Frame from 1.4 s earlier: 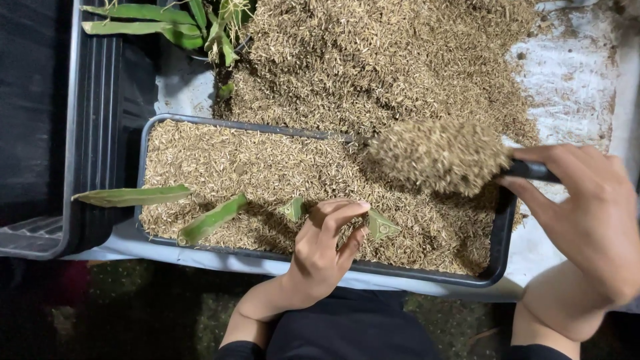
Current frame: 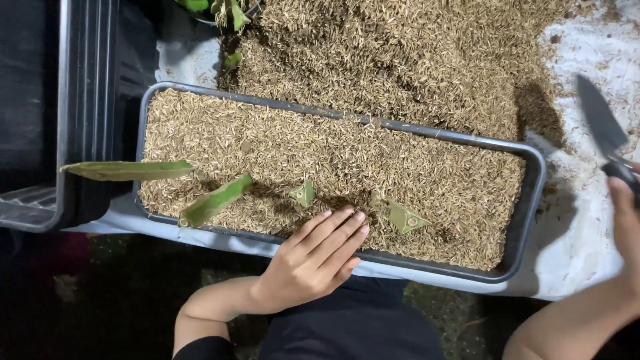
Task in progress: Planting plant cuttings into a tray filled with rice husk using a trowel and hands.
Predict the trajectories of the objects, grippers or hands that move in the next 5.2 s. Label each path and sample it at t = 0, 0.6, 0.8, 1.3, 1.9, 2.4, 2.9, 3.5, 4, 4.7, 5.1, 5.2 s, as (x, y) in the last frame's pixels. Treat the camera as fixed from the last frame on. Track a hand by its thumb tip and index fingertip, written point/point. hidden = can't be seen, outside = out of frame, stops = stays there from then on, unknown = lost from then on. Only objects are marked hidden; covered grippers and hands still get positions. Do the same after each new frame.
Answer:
dark gray garden trowel: (611, 145) (551, 126) stops
left hand: (360, 260)/(369, 228) (365, 269)/(365, 224) (367, 274)/(370, 231) (381, 281)/(386, 235) (383, 288)/(387, 236) (370, 272)/(371, 223) (364, 266)/(372, 225) (354, 269)/(368, 230) (356, 261)/(370, 228) (364, 264)/(371, 227) (363, 266)/(362, 215) (362, 261)/(360, 211)
right hand: (605, 175)/(617, 164) (439, 261)/(434, 220) (392, 287)/(388, 230) (409, 284)/(405, 227) (416, 230)/(397, 171) (401, 204)/(346, 177) (387, 195)/(345, 150) (398, 191)/(360, 140) (417, 212)/(388, 151) (374, 179)/(333, 155) (413, 188)/(368, 164) (410, 199)/(372, 171)

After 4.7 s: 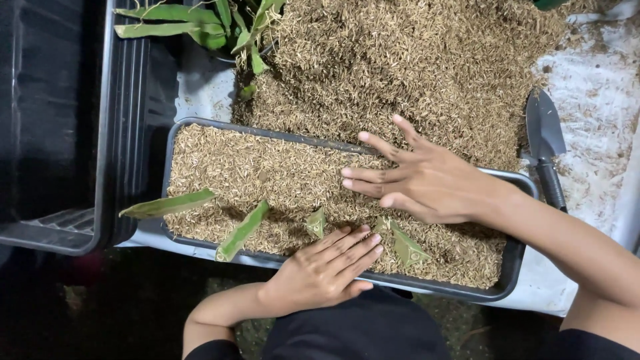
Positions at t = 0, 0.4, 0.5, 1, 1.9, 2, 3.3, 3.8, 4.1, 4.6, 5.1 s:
left hand: (374, 283)/(380, 249) (372, 284)/(372, 237) (371, 279)/(370, 233) (385, 272)/(375, 217) (383, 282)/(378, 230) (383, 289)/(379, 236) (377, 314)/(385, 263) (364, 295)/(369, 255) (356, 305)/(375, 265) (322, 313)/(349, 277) (343, 328)/(370, 293)
right hand: (384, 208)/(346, 183) (420, 219)/(377, 192) (417, 227)/(380, 197) (414, 223)/(389, 170) (417, 227)/(392, 169) (411, 219)/(383, 166) (441, 238)/(405, 185) (458, 258)/(433, 210) (537, 237)/(550, 177) (523, 233)/(549, 173) (424, 267)/(424, 228)

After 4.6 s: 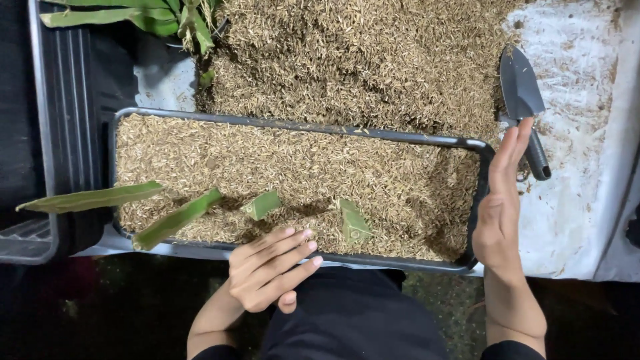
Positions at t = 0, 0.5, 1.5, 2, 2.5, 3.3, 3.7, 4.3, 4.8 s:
left hand: (291, 298)/(320, 258) (314, 311)/(344, 273) (355, 305)/(371, 274) (350, 303)/(368, 273) (352, 299)/(369, 270) stops
right hand: (494, 195)/(518, 129) (403, 243)/(398, 202) (415, 244)/(403, 207) (422, 242)/(410, 210) (414, 246)/(404, 208) (403, 246)/(395, 205) (412, 242)/(399, 207) (410, 245)/(403, 208) (407, 247)/(398, 207)

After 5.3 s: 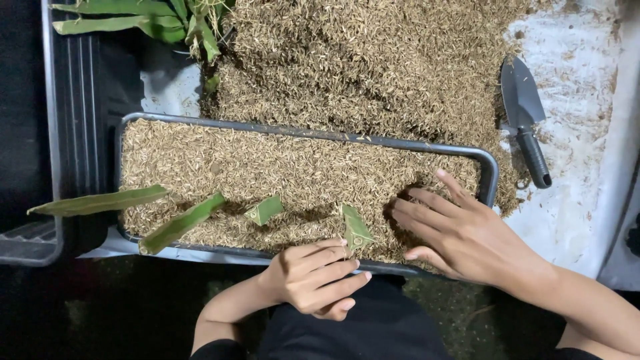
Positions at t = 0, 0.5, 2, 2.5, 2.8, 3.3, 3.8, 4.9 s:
green dragon fruit cactus cutting: hidden hidden outside outside outside outside hidden (455, 222)
left hand: (350, 302)/(367, 275) (349, 302)/(366, 274) (346, 306)/(365, 278) (334, 304)/(357, 284) (332, 302)/(357, 284) (331, 303)/(356, 284) (336, 303)/(359, 283) (421, 268)/(418, 222)
right hand: (404, 255)/(395, 213) (405, 253)/(403, 214) (416, 212)/(415, 196) (247, 63)/(244, 20) (213, 74)/(214, 26) outside unknown

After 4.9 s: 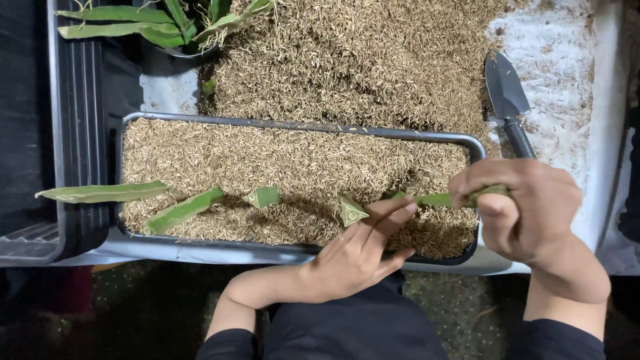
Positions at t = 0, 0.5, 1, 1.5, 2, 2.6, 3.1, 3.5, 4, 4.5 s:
green dragon fruit cactus cutting: (445, 200) (451, 206) (432, 207) (425, 216) (433, 233) (434, 234) (431, 234) (430, 231) (432, 231) (429, 239)
left hand: (416, 252)/(411, 205) (413, 212)/(423, 197) (406, 205)/(399, 202) (406, 217)/(400, 200) (406, 222)/(409, 203) (405, 221)/(407, 207) (404, 219)/(404, 205) (406, 219)/(402, 204) (406, 217)/(403, 201) (398, 250)/(398, 215)
right hand: (482, 202)/(447, 188) (457, 238)/(465, 145) (444, 251)/(436, 174) (455, 216)/(417, 175) (454, 201)/(422, 160) (458, 208)/(435, 169) (461, 237)/(427, 199) (438, 243)/(434, 230) (435, 255)/(421, 230) (418, 225)/(408, 196)

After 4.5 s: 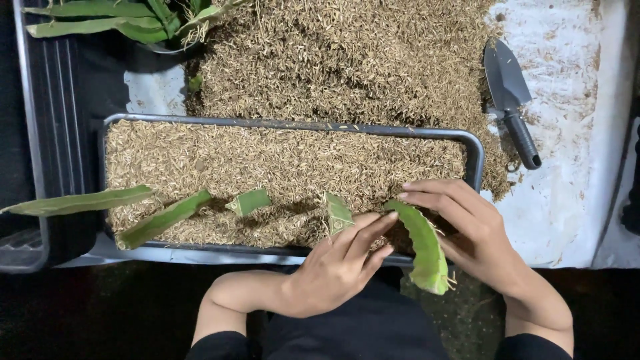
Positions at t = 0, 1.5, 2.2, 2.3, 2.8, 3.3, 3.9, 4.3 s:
dark gray garden trowel: (511, 100) (511, 100) (511, 100) (513, 102) (483, 67) (499, 67) (471, 133) (479, 133)
green dragon fruit cactus cutting: (423, 242) (412, 220) stops
left hand: (392, 252)/(392, 217) (385, 273)/(380, 222) (396, 260)/(388, 211) (395, 259)/(385, 209) (392, 248)/(380, 206) (383, 250)/(382, 221) (379, 248)/(384, 214) (380, 251)/(388, 220)
right hand: (412, 227)/(401, 197) (418, 208)/(372, 179) (507, 137)/(533, 124) (516, 135)/(533, 125) (513, 83)/(514, 67) (522, 94)/(524, 72) (514, 159)/(503, 126) (525, 151)/(517, 120)

